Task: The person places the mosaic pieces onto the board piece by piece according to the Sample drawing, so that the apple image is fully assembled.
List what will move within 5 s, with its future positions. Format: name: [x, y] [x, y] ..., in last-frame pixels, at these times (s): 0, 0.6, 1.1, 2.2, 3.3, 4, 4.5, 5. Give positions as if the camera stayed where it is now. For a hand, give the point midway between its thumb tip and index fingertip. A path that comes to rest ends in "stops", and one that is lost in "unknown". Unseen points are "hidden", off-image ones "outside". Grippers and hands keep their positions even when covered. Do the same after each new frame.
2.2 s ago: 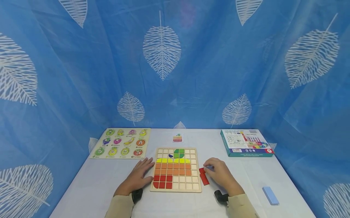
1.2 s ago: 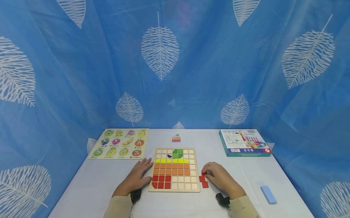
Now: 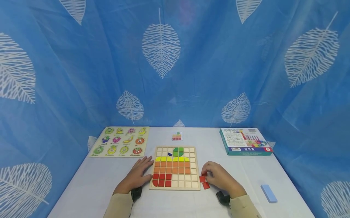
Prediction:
red square tile: [206, 174] [201, 173] [182, 177] [175, 177] stops
red square tile: [202, 179] [202, 179] hidden hidden [202, 179] [203, 176] [204, 175] [190, 176]
right hand: [205, 177] [201, 175] [183, 179] [179, 177] [202, 179] [203, 178] [204, 178] [190, 180]

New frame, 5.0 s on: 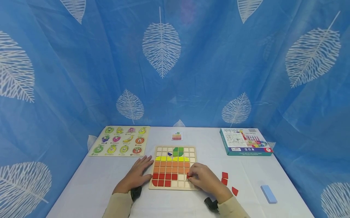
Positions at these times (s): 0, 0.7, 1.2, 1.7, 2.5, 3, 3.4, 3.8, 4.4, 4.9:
red square tile: [190, 176] [182, 177] stops
red square tile: [225, 175] [225, 175] [225, 175] [225, 175] [224, 174] [208, 173] [193, 175] [187, 177] stops
right hand: [189, 179] [181, 180] [181, 180] [209, 172] [224, 177] [207, 176] [193, 177] [187, 180] [190, 179] [208, 179]

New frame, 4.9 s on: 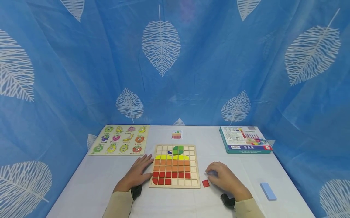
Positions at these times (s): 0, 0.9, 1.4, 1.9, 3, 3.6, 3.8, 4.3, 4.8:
red square tile: [206, 183] [205, 183] [195, 180] [175, 181] stops
red square tile: [227, 182] [227, 182] [227, 182] [227, 182] hidden [227, 182] [228, 182] [223, 180] [201, 174]
right hand: [208, 177] [206, 187] [195, 184] [175, 185] [211, 176] [224, 184] [226, 186] [221, 181] [199, 176]

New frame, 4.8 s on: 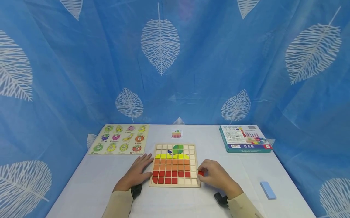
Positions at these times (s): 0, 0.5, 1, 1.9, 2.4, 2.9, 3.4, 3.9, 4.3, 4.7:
red square tile: [201, 173] [181, 179] stops
red quarter-circle tile: [235, 187] [235, 187] [235, 187] [235, 187] [235, 187] [230, 185] [223, 184] [223, 183] [221, 182] [221, 181]
right hand: [199, 176] [180, 182] [185, 177] [233, 176] [234, 189] [229, 189] [222, 186] [219, 183] stops

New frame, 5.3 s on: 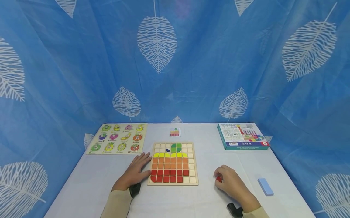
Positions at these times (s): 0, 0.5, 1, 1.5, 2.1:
red quarter-circle tile: [219, 179] [197, 175] [187, 177] stops
right hand: [216, 180] [195, 177] [184, 178] [186, 178] [188, 180]

